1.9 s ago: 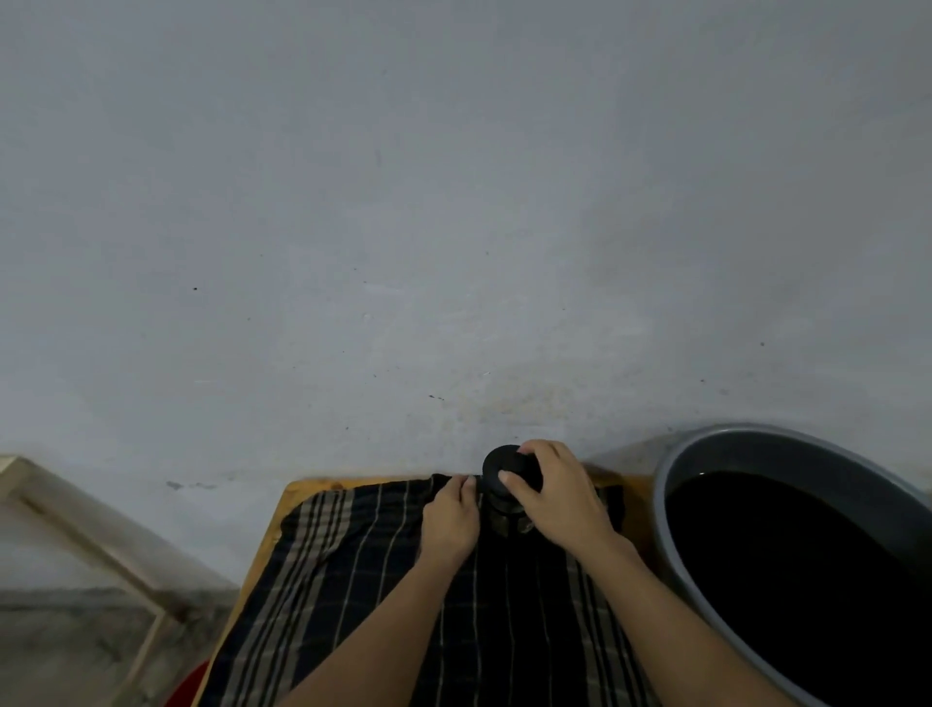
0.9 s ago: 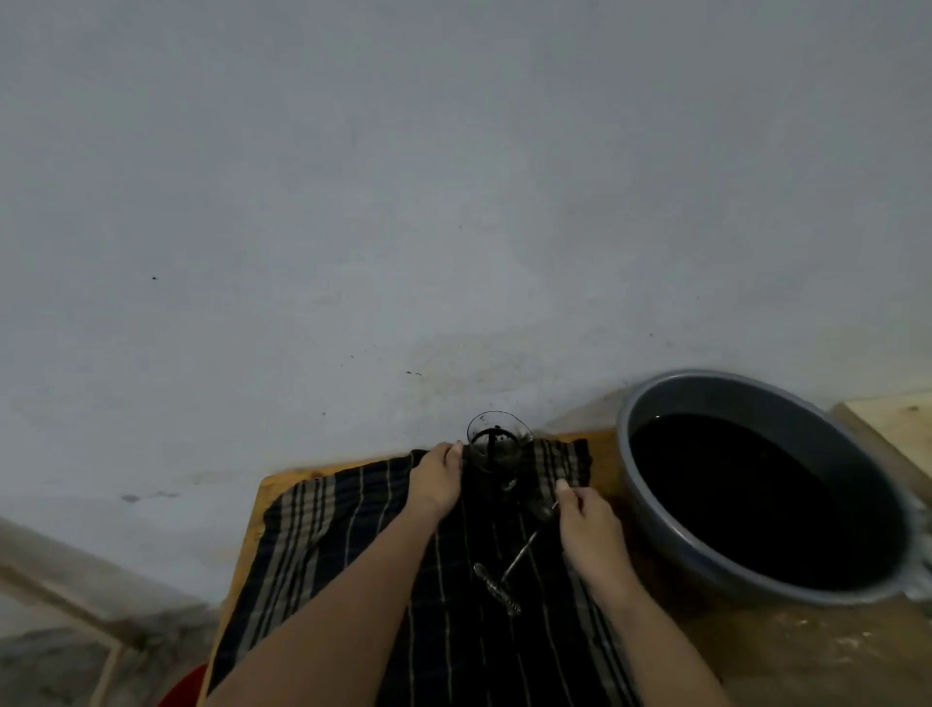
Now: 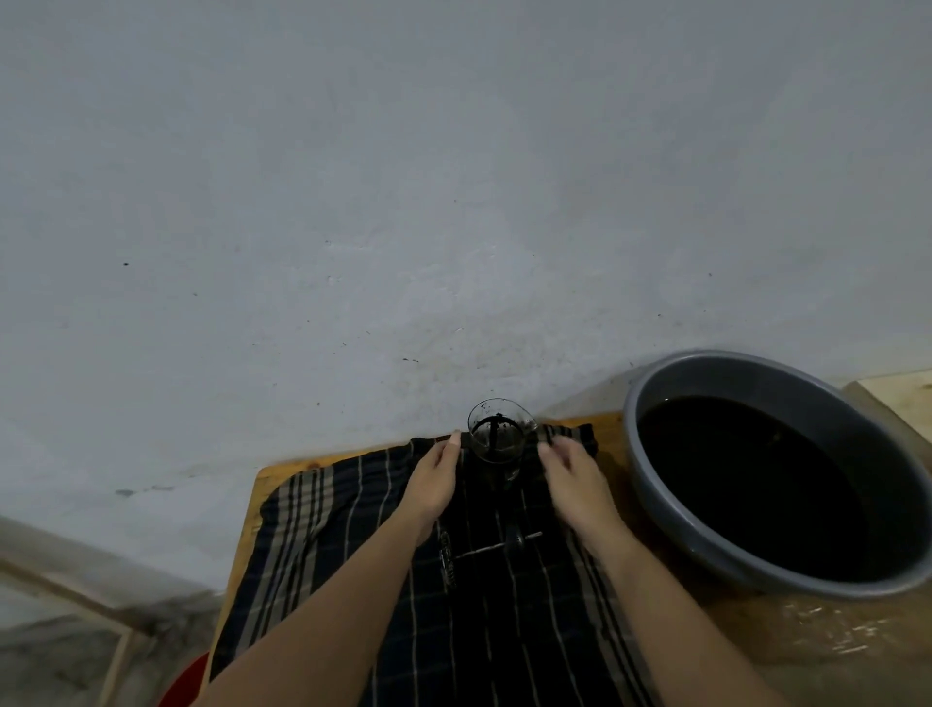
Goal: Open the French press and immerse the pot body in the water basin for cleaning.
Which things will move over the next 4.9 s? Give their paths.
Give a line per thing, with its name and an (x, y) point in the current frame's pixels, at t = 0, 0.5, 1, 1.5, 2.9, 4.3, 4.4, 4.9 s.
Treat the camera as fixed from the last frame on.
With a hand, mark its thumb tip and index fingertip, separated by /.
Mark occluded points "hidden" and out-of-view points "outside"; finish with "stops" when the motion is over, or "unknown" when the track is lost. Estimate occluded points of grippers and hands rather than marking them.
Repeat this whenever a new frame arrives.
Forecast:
glass French press pot with black frame: (499, 442) (518, 423) (723, 434) (759, 460) (727, 465) (724, 446) (724, 442) (720, 470)
left hand: (456, 431)/(460, 437) (489, 380)/(479, 416) (685, 415)/(663, 429) (757, 428)/(702, 444) (739, 441)/(704, 448) (738, 392)/(684, 378) (723, 381)/(672, 382) (708, 424)/(686, 424)
right hand: (540, 440)/(549, 432) (556, 403)/(569, 384) (801, 407)/(779, 416) (805, 446)/(802, 480) (743, 434)/(737, 455) (762, 494)/(737, 471) (750, 487)/(737, 462) (733, 442)/(741, 461)

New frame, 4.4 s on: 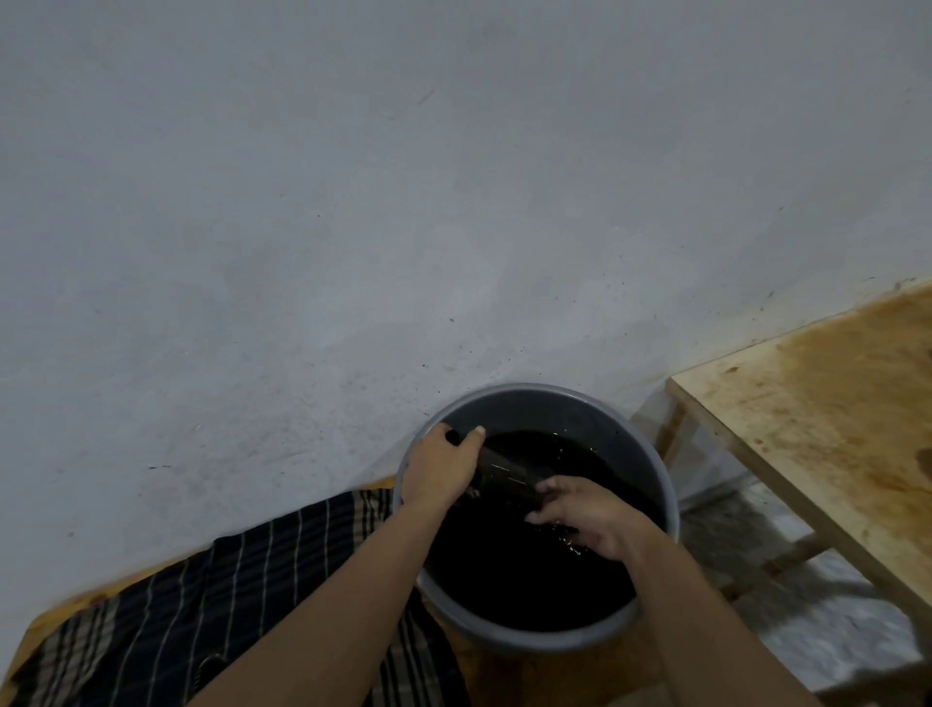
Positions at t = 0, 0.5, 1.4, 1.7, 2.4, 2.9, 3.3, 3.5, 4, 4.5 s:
glass French press pot with black frame: (502, 483) (516, 508) (522, 519) (507, 479) (507, 503) (518, 509) (514, 504) (517, 482) (517, 424) (526, 416)
left hand: (482, 424)/(454, 428) (489, 466)/(484, 465) (523, 495)/(493, 498) (496, 435)/(457, 439) (493, 459)/(488, 498) (522, 474)/(483, 492) (488, 461)/(474, 468) (515, 443)/(491, 426) (533, 418)/(523, 371) (550, 422)/(543, 364)
right hand: (531, 526)/(525, 499) (528, 476)/(543, 492) (546, 475)/(542, 496) (520, 474)/(522, 485) (517, 487)/(533, 496) (548, 462)/(542, 494) (535, 474)/(536, 496) (542, 472)/(532, 481) (545, 431)/(515, 436) (551, 432)/(525, 432)

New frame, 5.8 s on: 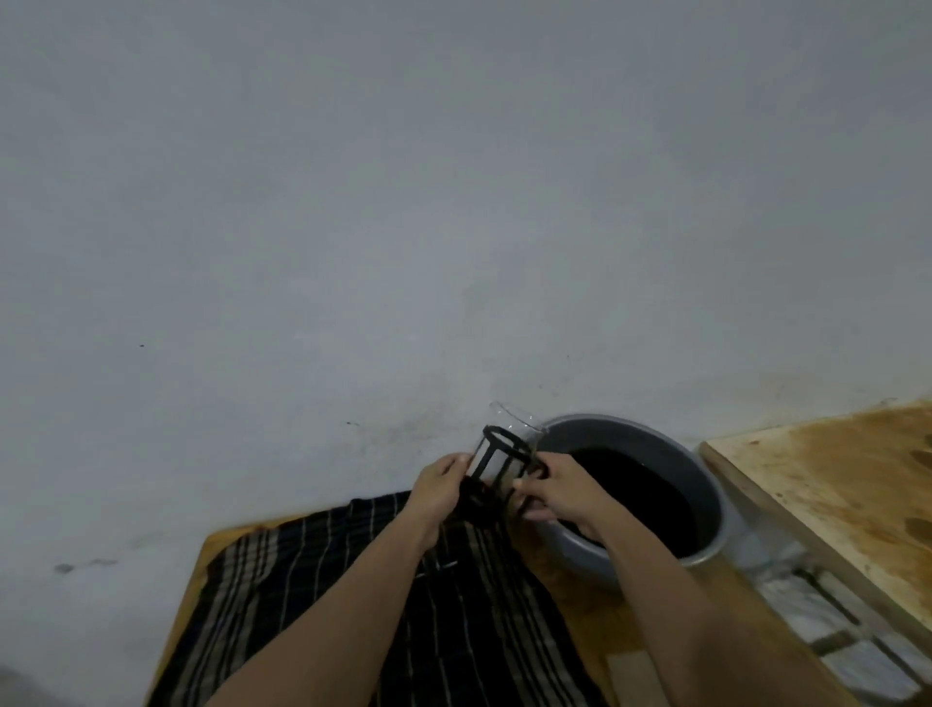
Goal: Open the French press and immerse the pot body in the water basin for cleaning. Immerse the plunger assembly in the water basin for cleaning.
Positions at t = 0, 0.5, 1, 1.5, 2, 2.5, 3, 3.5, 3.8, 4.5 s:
glass French press pot with black frame: (497, 466) (444, 466) (444, 483) stops
French press plunger with black lid: (434, 568) (434, 568) (434, 568) (434, 568) (423, 573) (590, 487) (614, 519) (604, 528) (602, 525) (599, 507)
left hand: (464, 455)/(479, 460) (431, 477)/(435, 446) (435, 495)/(429, 468) (383, 539)/(365, 554) (387, 549)/(382, 558) (563, 453)/(552, 449) (611, 495)/(572, 503) (598, 510)/(587, 519) (601, 507)/(589, 521) (594, 494)/(595, 506)
right hand: (517, 485)/(510, 473) (462, 483)/(457, 465) (468, 499)/(462, 477) (455, 527)/(462, 518) (458, 572)/(457, 559) (618, 504)/(613, 493) (630, 521)/(638, 531) (617, 523)/(612, 531) (616, 539)/(620, 544) (607, 478)/(604, 481)

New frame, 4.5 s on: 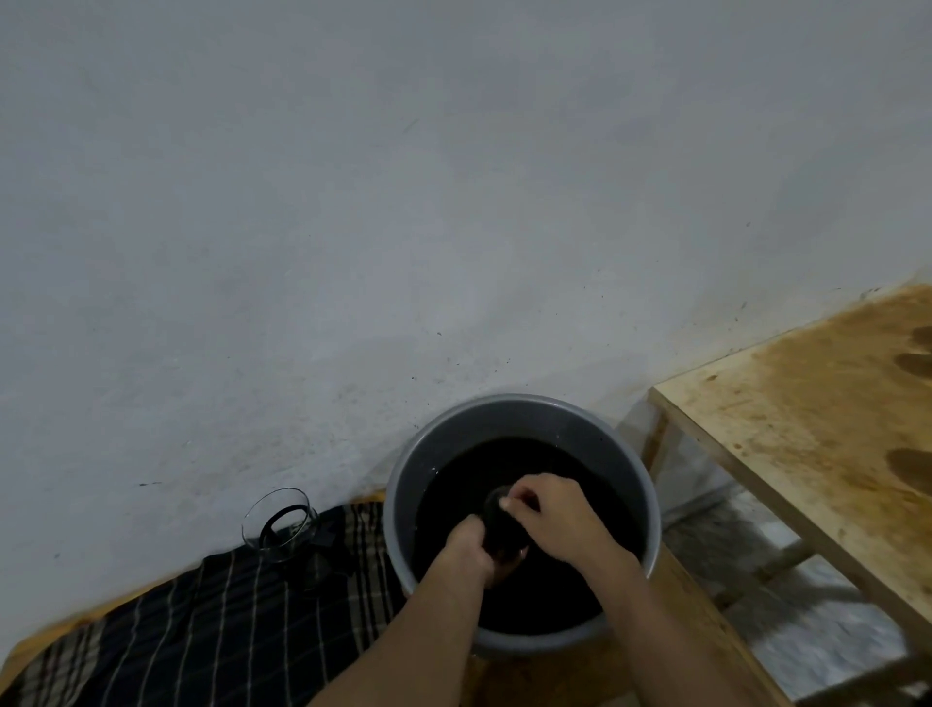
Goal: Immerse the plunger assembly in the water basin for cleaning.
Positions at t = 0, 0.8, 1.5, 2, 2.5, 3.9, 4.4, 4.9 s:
French press plunger with black lid: (501, 529) (507, 534) (504, 541) (506, 535) (504, 509) (514, 448) (510, 497) (496, 488)
left hand: (497, 510)/(501, 522) (507, 519)/(502, 532) (506, 516)/(509, 536) (512, 520)/(511, 531) (505, 509)/(502, 513) (506, 433)/(503, 422) (508, 492)/(528, 496) (494, 490)/(505, 491)
right hand: (502, 496)/(504, 496) (527, 534)/(532, 535) (511, 558)/(511, 558) (524, 552)/(526, 562) (523, 533)/(522, 520) (530, 471)/(523, 458) (530, 472)/(510, 453) (519, 485)/(504, 446)

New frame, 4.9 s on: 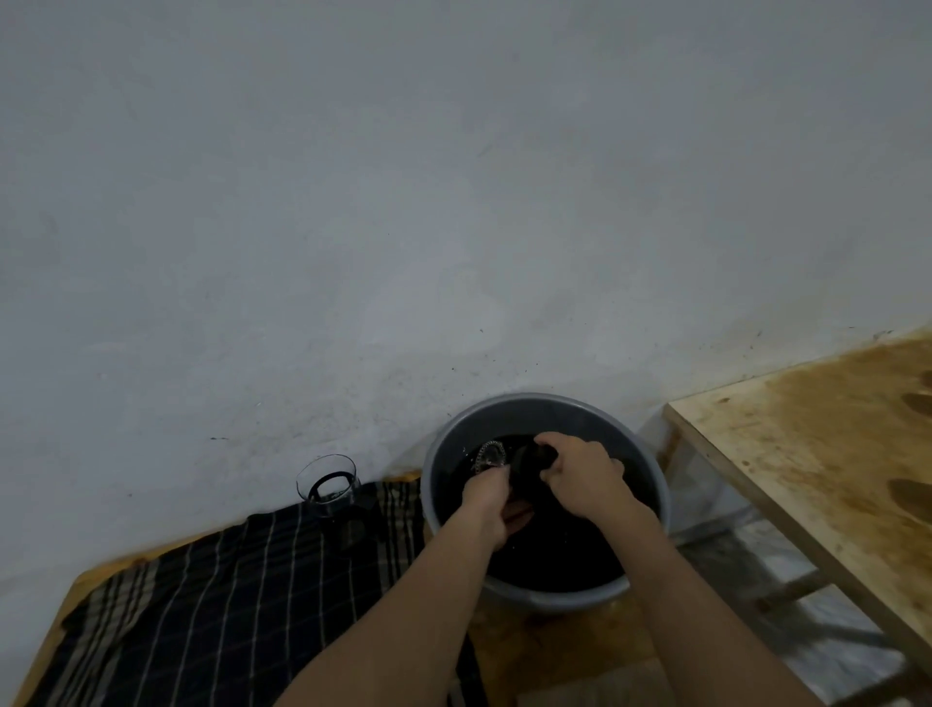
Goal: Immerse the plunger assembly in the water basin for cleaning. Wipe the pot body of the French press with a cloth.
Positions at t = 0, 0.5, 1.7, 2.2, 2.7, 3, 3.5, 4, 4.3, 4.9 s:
glass French press pot with black frame: (336, 500) (336, 500) (336, 500) (337, 499) (380, 586) (441, 691) outside outside outside outside
French press plunger with black lid: (524, 469) (503, 488) outside stops
beige wiping cloth: (604, 688) (604, 688) (604, 688) (604, 688) (604, 688) (604, 688) outside outside (620, 678) outside
left hand: (523, 471)/(531, 473) (489, 464)/(496, 468) (243, 630)/(247, 654) (342, 525)/(335, 493) (377, 587)/(357, 567) (458, 690)/outside outside outside (404, 701)/(408, 690) (439, 677)/outside
right hand: (546, 467)/(533, 434) (515, 521)/(522, 473) (318, 655)/(341, 604) (362, 520)/(365, 503) (389, 612)/(393, 611) outside outside outside (649, 698)/(664, 618) outside

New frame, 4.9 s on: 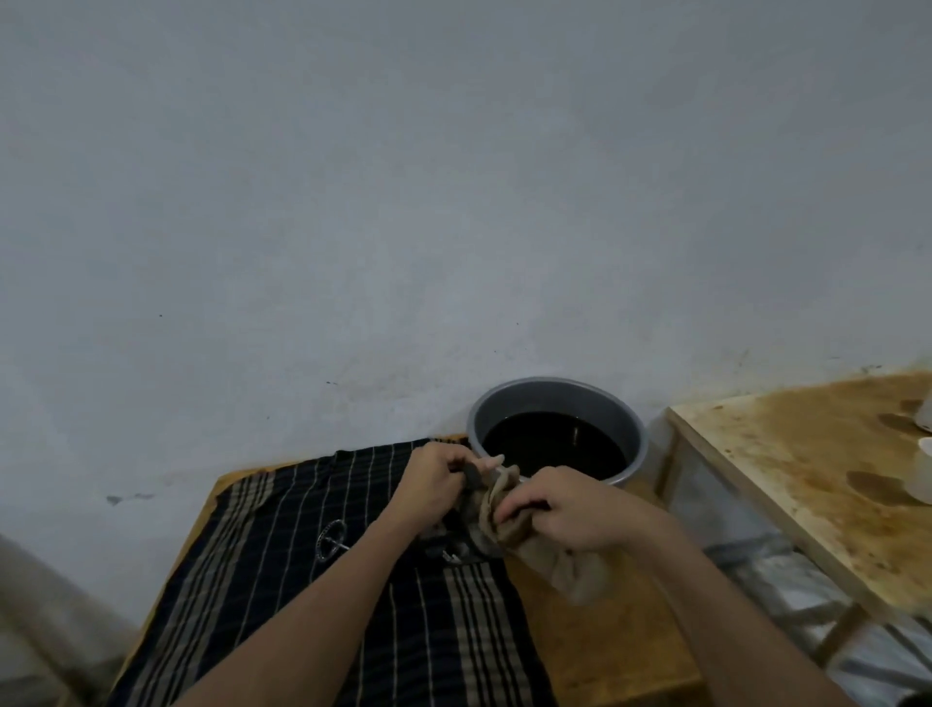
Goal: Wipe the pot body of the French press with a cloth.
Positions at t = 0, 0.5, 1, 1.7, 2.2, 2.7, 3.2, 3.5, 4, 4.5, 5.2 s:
glass French press pot with black frame: (466, 518) (460, 522) (457, 514) (446, 522) (442, 524) (438, 493) (440, 511) (407, 513) (432, 484) (432, 510) (443, 515)
beige wiping cloth: (536, 542) (511, 540) (483, 518) (462, 524) (468, 520) (486, 496) (472, 512) (466, 504) (487, 487) (444, 513) (461, 525)
left hand: (482, 469)/(488, 484) (493, 463)/(479, 485) (502, 451)/(473, 476) (497, 454)/(470, 481) (495, 457)/(456, 482) (465, 431)/(428, 465) (487, 452)/(462, 468) (431, 460)/(423, 476) (433, 459)/(417, 458) (478, 445)/(459, 471) (480, 440)/(467, 455)
right hand: (526, 513)/(484, 515) (508, 513)/(499, 476) (501, 524)/(486, 531) (468, 535)/(452, 535) (472, 533)/(453, 525) (487, 492)/(467, 472) (458, 497)/(436, 495) (479, 516)/(457, 510) (494, 455)/(474, 447) (421, 565)/(410, 520) (437, 497)/(426, 488)

